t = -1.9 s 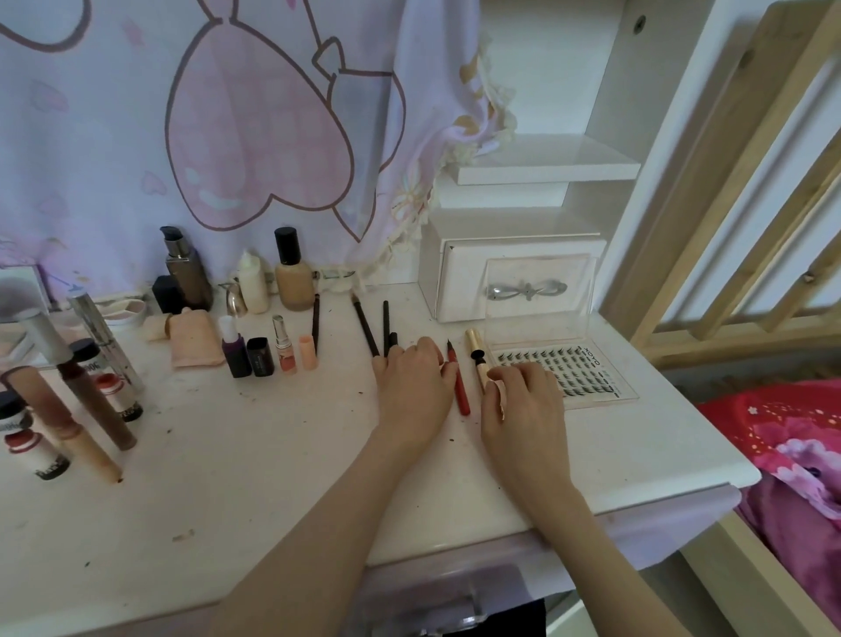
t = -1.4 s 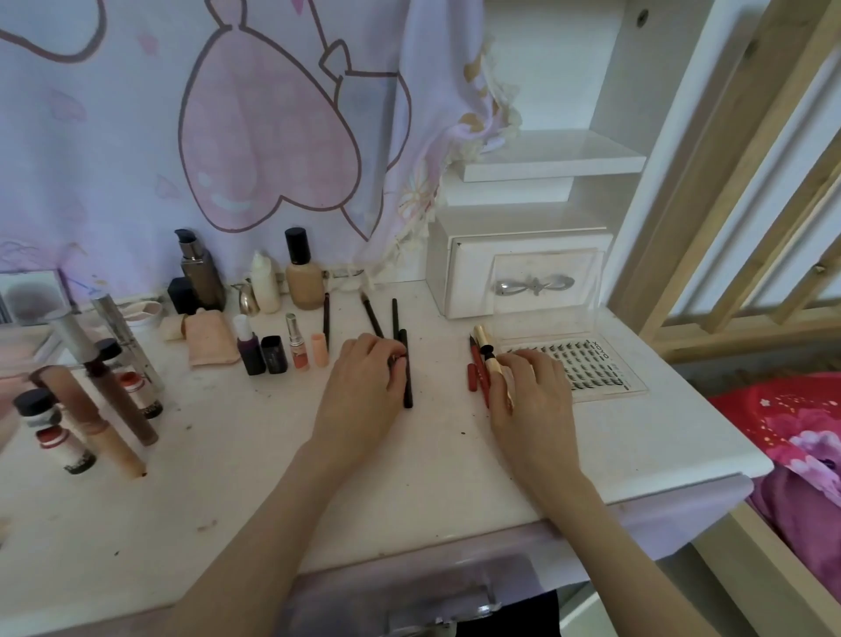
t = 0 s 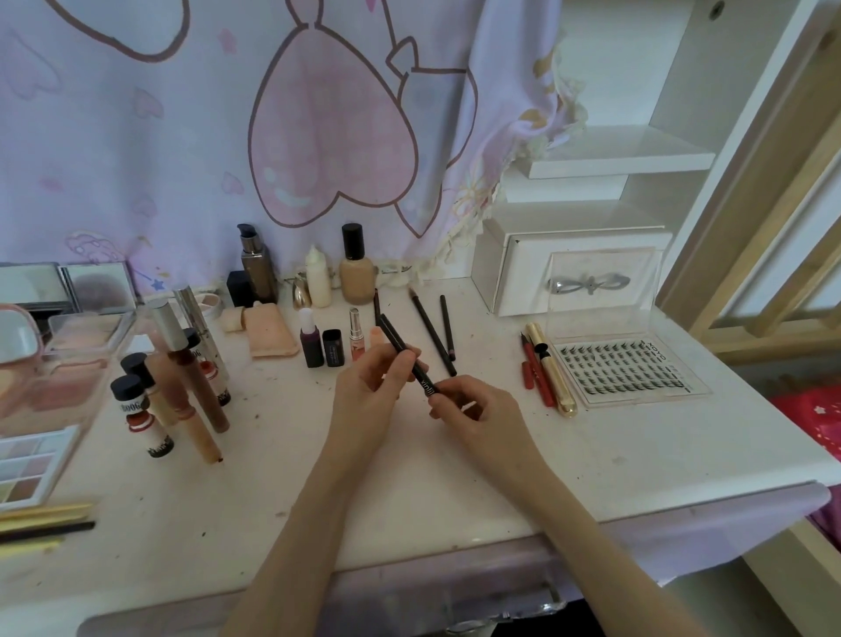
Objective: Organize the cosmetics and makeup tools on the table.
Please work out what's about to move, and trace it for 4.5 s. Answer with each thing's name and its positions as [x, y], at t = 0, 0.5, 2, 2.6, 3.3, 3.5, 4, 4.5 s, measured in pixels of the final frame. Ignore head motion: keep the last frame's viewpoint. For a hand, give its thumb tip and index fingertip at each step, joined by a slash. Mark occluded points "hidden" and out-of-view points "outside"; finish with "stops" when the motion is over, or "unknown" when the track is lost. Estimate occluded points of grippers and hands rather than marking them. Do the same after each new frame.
black liquid eyeliner pen: [410, 361] [446, 401] [513, 358] [517, 358] hidden hidden hidden hidden
black liquid eyeliner cap: [388, 330] [406, 369] [496, 365] [518, 373] hidden hidden hidden hidden
slim black eyeliner pencil: [447, 327] [447, 327] [447, 327] [447, 327] [447, 315] [448, 315] [467, 330] [458, 341]
left hand: [409, 352]/[423, 356] [415, 368]/[421, 367] [491, 361]/[485, 361] [499, 380]/[513, 369] [429, 384]/[428, 345] [429, 382]/[428, 344] [437, 375]/[416, 349] [418, 371]/[425, 380]
right hand: [427, 395]/[423, 394] [431, 399]/[421, 412] [519, 350]/[519, 350] [520, 365]/[510, 360] [450, 321]/[458, 330] [462, 332]/[464, 334] [451, 342]/[454, 338] [463, 325]/[449, 340]

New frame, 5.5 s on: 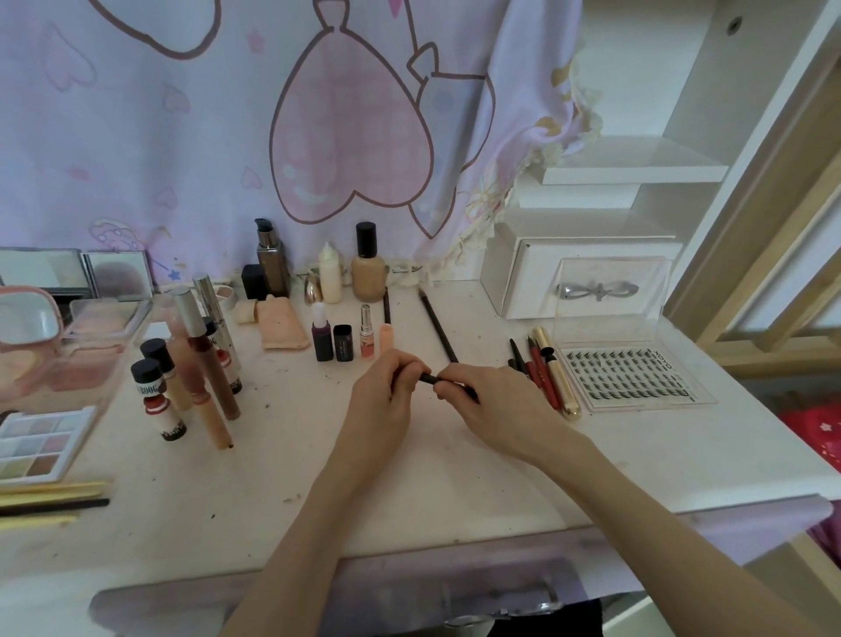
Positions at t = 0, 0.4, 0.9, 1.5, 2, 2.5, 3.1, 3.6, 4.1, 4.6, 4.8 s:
slim black eyeliner pencil: [453, 386] [499, 373] [513, 370] [509, 382] [519, 403] stops
slim black pencil cap: [423, 377] [439, 364] [491, 378] [504, 384] [494, 385] stops
long black eyebrow pencil: [439, 328] [439, 328] [439, 328] [439, 328] [439, 328] [448, 329] [481, 381] [465, 398] [461, 400] [513, 382] [503, 397]
clear pencil cap: [422, 293] [422, 293] [422, 293] [422, 293] [422, 293] [424, 295] [408, 358] [408, 378] [402, 374] [393, 372] [429, 396]
left hand: [414, 364]/[425, 373] [417, 362]/[414, 363] [481, 373]/[472, 383] [486, 383]/[492, 372] [452, 391]/[458, 372] [435, 395]/[445, 361] [397, 355]/[394, 326] [397, 367]/[409, 344] [390, 364]/[404, 361] [393, 354]/[405, 358] [436, 368]/[436, 378]
right hand: [434, 377]/[435, 387] [509, 374]/[482, 371] [501, 350]/[520, 347] [503, 355]/[505, 357] [478, 334]/[477, 338] [453, 338]/[461, 339] [523, 387]/[508, 408] [461, 395]/[452, 412] [451, 395]/[446, 412] [508, 385]/[496, 391] [489, 372]/[497, 385]

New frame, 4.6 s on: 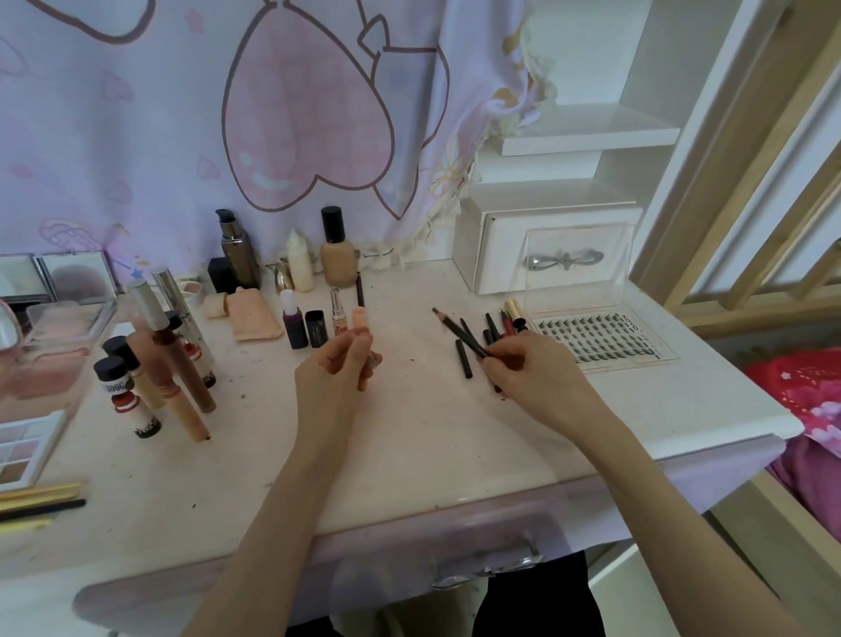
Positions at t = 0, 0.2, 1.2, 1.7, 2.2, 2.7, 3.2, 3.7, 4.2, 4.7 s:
long black eyebrow pencil: [481, 351] [475, 367] [469, 358] [443, 369] stops
clear pencil cap: [367, 352] [405, 374] [445, 354] [419, 362] stops
thin dark makeup pencil: [359, 289] [359, 289] [359, 289] [359, 289] [365, 289] [403, 284] [414, 354] [437, 324] [397, 377] [441, 359]
dark makeup pencil cap: hidden hidden hidden hidden hidden hidden hidden hidden [370, 373] [363, 352]
left hand: [365, 335]/[377, 338] [410, 346]/[411, 356] [432, 337]/[428, 324] [381, 378]/[383, 350] [378, 379]/[382, 349] [376, 379]/[381, 348] [375, 383]/[373, 337] [382, 374]/[383, 362] [363, 373]/[365, 376] [342, 356]/[344, 359]
right hand: [480, 356]/[469, 363] [462, 346]/[471, 358] [464, 332]/[460, 333] [405, 298]/[389, 299] [371, 301]/[374, 305] [408, 292]/[416, 294] [427, 349]/[422, 359] [427, 307]/[413, 324] [395, 374]/[396, 382] [443, 362]/[425, 362]

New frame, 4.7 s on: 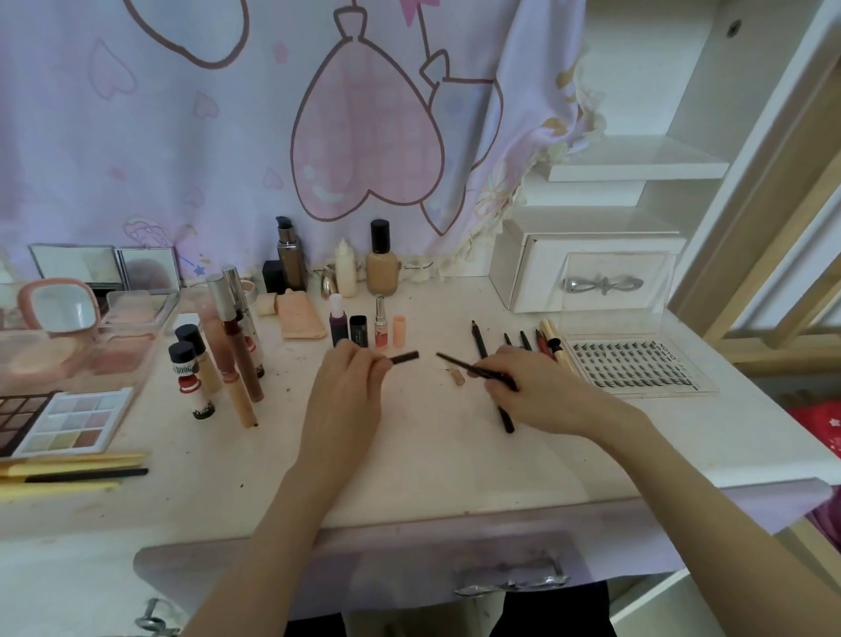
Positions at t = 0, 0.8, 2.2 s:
thin dark makeup pencil: [477, 370] [452, 355] [480, 363]
dark makeup pencil cap: [402, 357] [412, 382] [476, 373]
left hand: [383, 360]/[384, 363] [426, 374]/[418, 360] [473, 406]/[476, 366]
right hand: [479, 373]/[460, 372] [445, 361]/[455, 350] [493, 385]/[480, 351]

